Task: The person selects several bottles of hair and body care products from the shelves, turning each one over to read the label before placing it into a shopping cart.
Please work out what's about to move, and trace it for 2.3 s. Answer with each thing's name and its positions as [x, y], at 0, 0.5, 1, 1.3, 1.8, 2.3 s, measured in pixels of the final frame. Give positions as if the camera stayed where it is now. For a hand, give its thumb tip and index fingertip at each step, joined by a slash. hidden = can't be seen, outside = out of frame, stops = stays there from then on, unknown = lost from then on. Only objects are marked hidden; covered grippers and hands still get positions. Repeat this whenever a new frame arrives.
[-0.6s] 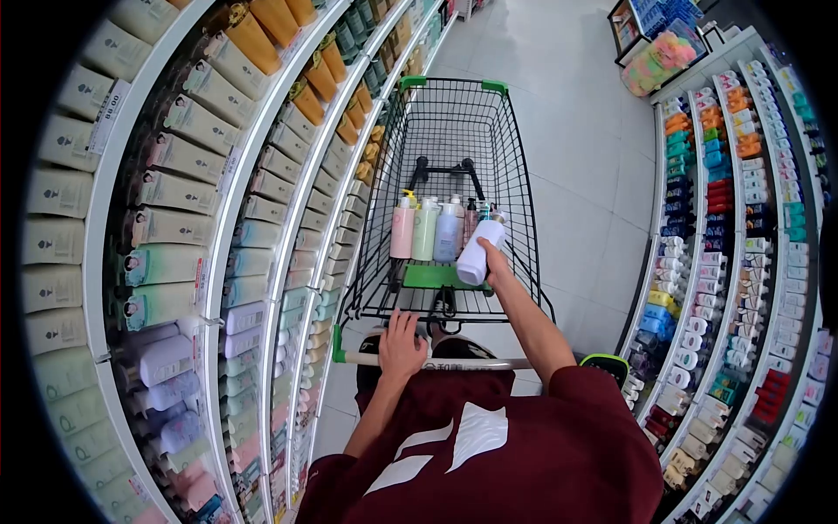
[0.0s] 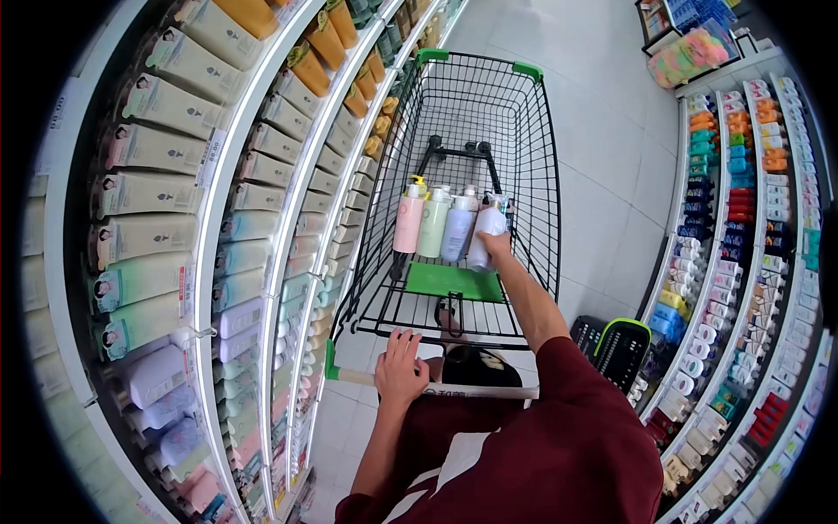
left hand: [416, 357]/[417, 334] [413, 356]/[414, 333] [403, 351]/[404, 330] [407, 349]/[405, 327] [389, 338]/[391, 319] [159, 371]/[139, 365]
right hand: [476, 229]/[498, 228] [476, 254]/[485, 238] [465, 274]/[467, 265] [475, 265]/[473, 257] [416, 327]/[416, 313] [408, 325]/[411, 324]

